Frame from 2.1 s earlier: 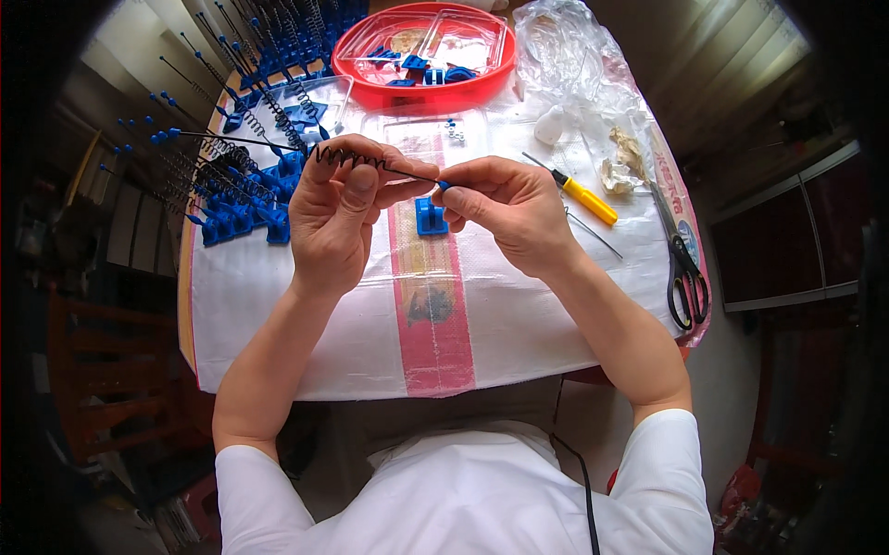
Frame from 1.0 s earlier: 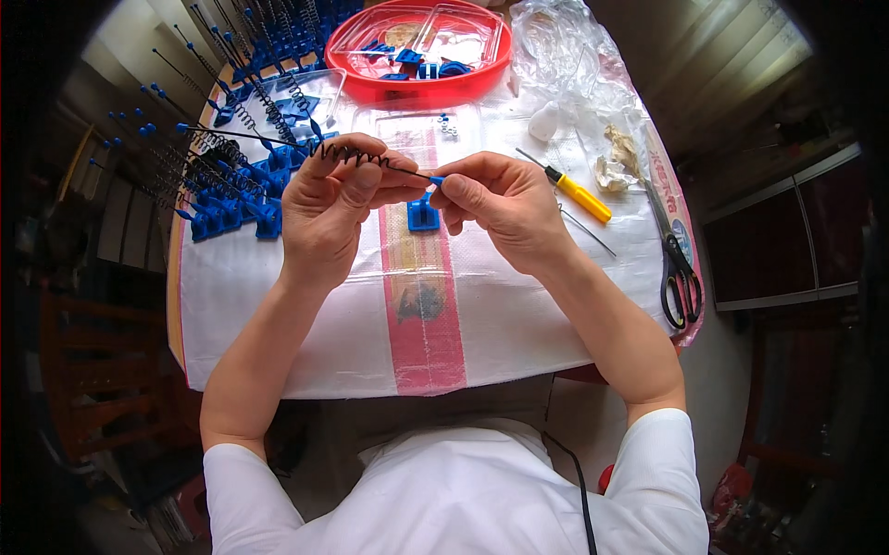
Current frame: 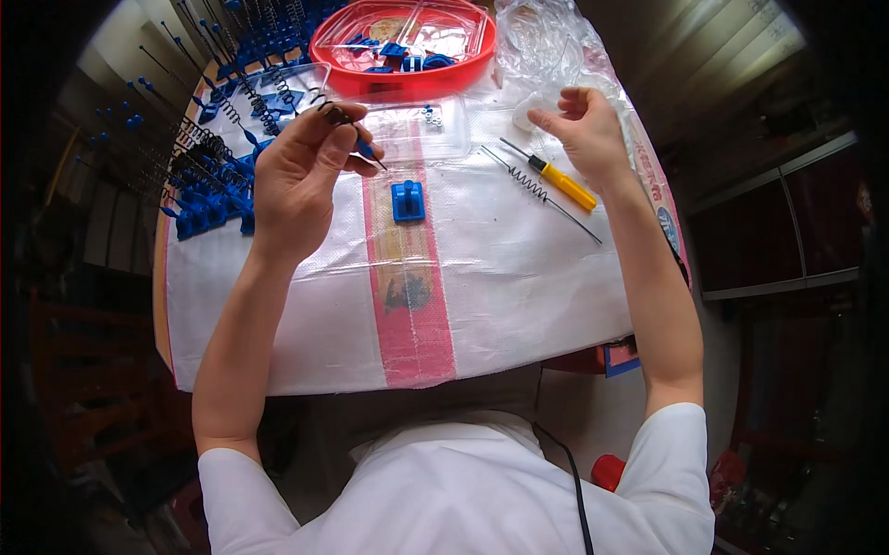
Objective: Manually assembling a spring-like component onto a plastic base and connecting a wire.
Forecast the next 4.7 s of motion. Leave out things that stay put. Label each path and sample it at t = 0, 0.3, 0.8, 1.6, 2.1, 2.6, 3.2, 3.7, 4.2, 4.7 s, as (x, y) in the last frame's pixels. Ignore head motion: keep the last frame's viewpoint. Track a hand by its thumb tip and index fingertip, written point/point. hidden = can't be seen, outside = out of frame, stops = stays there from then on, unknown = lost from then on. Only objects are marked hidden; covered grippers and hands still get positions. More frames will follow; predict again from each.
black coiled antenna with blue fittings: (333, 111) (384, 119) (390, 137) (406, 140) (410, 136) (404, 132) (395, 120) (398, 120) (409, 135) (400, 126)
left hand: (348, 130)/(366, 115) (396, 150)/(410, 137) (400, 159)/(414, 152) (405, 160)/(420, 150) (413, 160)/(421, 150) (411, 156)/(415, 144) (405, 145)/(415, 136) (407, 147)/(417, 136) (413, 161)/(419, 152) (408, 150)/(417, 142)
right hand: (529, 110)/(562, 92) (523, 117)/(559, 100) (531, 124)/(571, 104) (413, 206)/(415, 173) (415, 192)/(411, 178) (413, 190)/(412, 177) (416, 191)/(412, 177) (415, 192)/(414, 179) (466, 192)/(472, 178) (517, 116)/(541, 111)

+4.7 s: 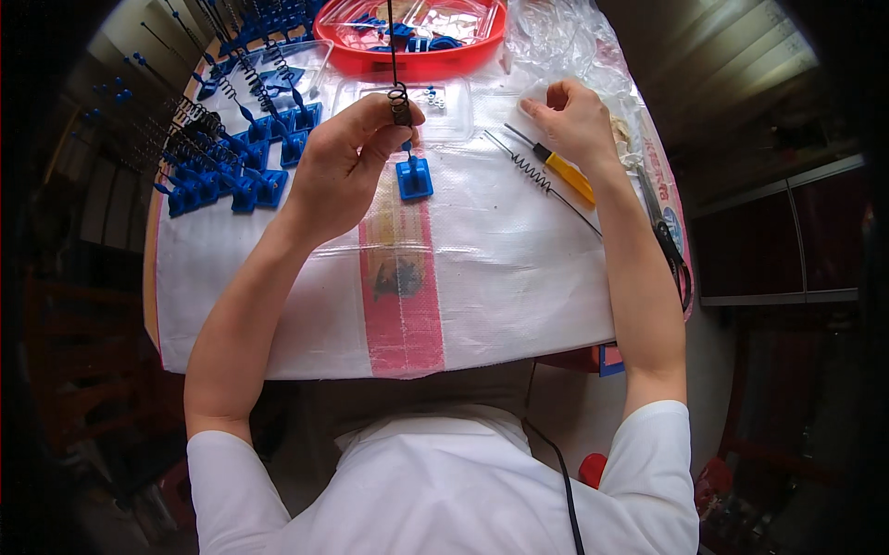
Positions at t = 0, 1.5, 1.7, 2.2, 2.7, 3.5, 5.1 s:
black coiled antenna with blue fittings: (399, 104) (355, 101) (363, 102) (373, 110) (375, 111) (374, 110) hidden
small white glue bottle: (536, 101) (559, 163) (558, 169) stops
left hand: (406, 129)/(416, 121) (371, 125)/(378, 117) (376, 128)/(383, 119) (386, 136)/(390, 126) stops
right hand: (523, 103)/(549, 99) (570, 174)/(566, 164) (568, 177)/(564, 169) stops

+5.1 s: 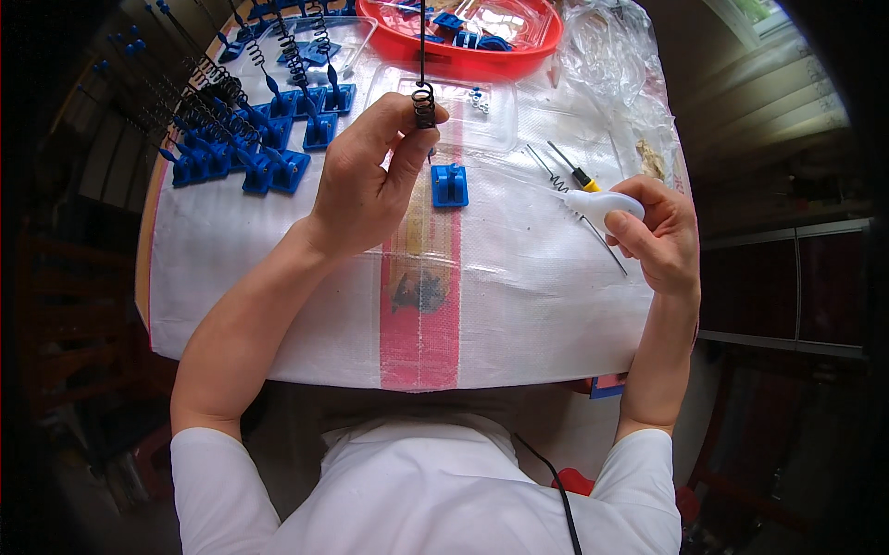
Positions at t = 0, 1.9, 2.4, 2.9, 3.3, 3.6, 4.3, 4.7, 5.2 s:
black coiled antenna with blue fittings: hidden (432, 69) (451, 85) (456, 93) (461, 98) (460, 99) (465, 107) stops
small white glue bottle: (607, 210) (667, 143) (632, 114) (598, 122) (598, 123) (599, 122) (597, 124) (592, 127) (589, 126)
right hand: (609, 218)/(603, 206) (669, 147)/(655, 140) (608, 115)/(612, 108) (583, 130)/(589, 122) (584, 129)/(589, 122) (585, 130)/(591, 123) (583, 132)/(588, 123) stops

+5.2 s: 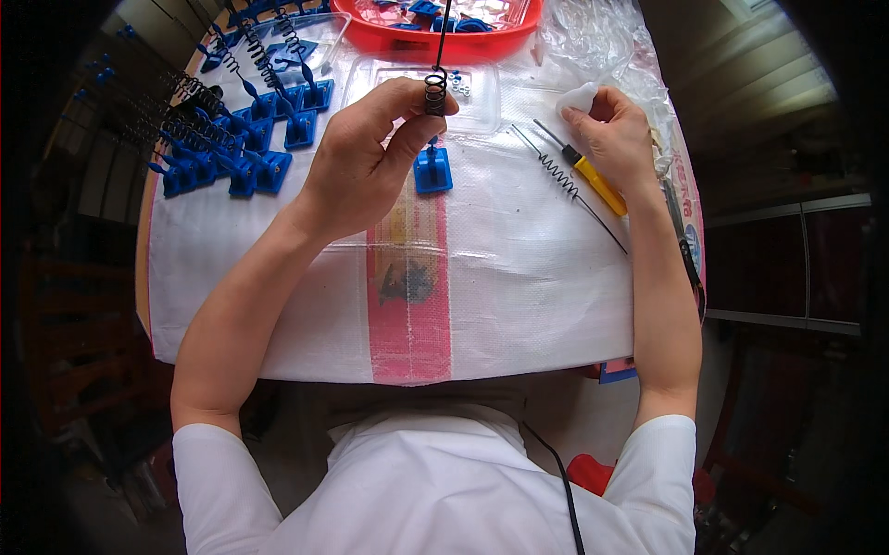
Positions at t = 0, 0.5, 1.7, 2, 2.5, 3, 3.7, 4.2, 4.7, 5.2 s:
small white glue bottle: (575, 101) (576, 102) (577, 106) (577, 106) (577, 106) (577, 106) (577, 106) (577, 105) (594, 212) (529, 297)
left hand: (440, 124)/(453, 106) (441, 129)/(449, 114) (436, 123)/(451, 108) (436, 124)/(450, 112) (435, 132)/(447, 121) (437, 134)/(446, 124) (434, 135)/(446, 126) stops
right hand: (569, 112)/(576, 102) (567, 111)/(577, 102) (596, 119)/(625, 100) (598, 130)/(625, 126) (452, 196)/(462, 146) (479, 262)/(529, 239) (581, 115)/(608, 94) (564, 110)/(575, 106) (592, 205)/(592, 207) (530, 309)/(541, 301)

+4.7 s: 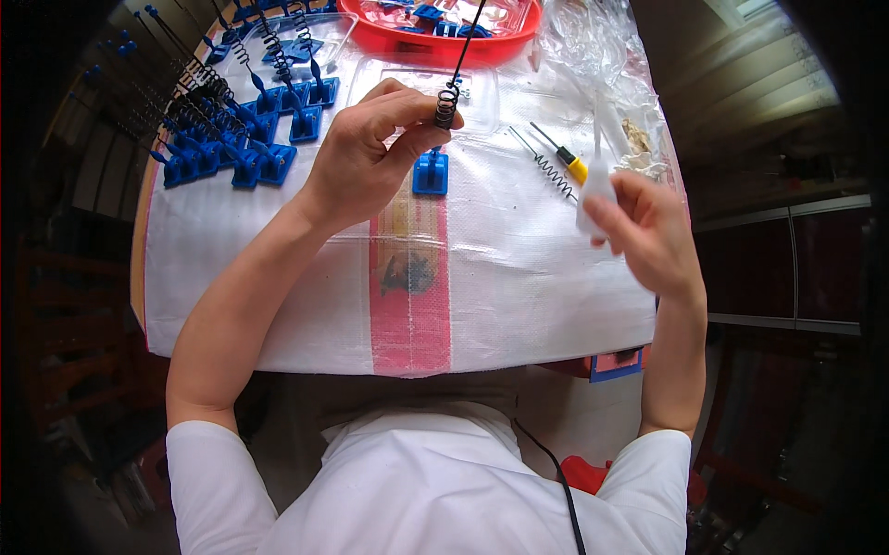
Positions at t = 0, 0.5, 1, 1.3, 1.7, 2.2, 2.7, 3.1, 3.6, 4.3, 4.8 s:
small white glue bottle: (596, 198) (532, 283) (523, 273) (522, 272) (521, 273) (522, 272) (527, 270) (524, 267) (526, 270) (526, 271) (532, 276)
right hand: (588, 202)/(588, 205) (528, 300)/(539, 294) (519, 290)/(529, 286) (519, 288)/(528, 285) (519, 288)/(527, 285) (518, 290)/(528, 286) (523, 285)/(530, 282) (520, 284)/(527, 283) (522, 285)/(529, 282) (523, 287)/(530, 282) (531, 291)/(536, 286)

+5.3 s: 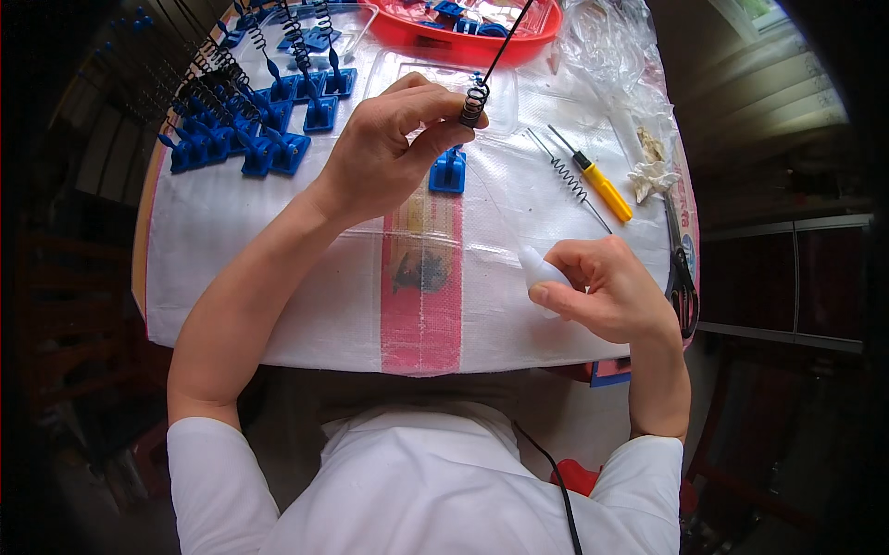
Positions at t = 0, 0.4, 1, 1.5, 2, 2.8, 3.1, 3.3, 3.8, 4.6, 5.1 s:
small white glue bottle: (543, 277) (540, 275) (542, 273) (542, 272) (551, 281) (594, 116) stops
bare black coiled wire: (569, 179) (569, 179) (569, 179) (569, 179) (569, 179) (569, 179) (569, 179) (569, 179) (586, 177) (570, 183) (550, 189)
right hand: (538, 291)/(546, 288) (534, 289)/(542, 285) (538, 287)/(543, 285) (536, 286)/(542, 283) (547, 299)/(552, 291) (589, 122)/(595, 119) (593, 127)/(607, 116) (615, 162)/(622, 157) (582, 188)/(582, 172) (533, 173)/(536, 156) (515, 177)/(517, 163)

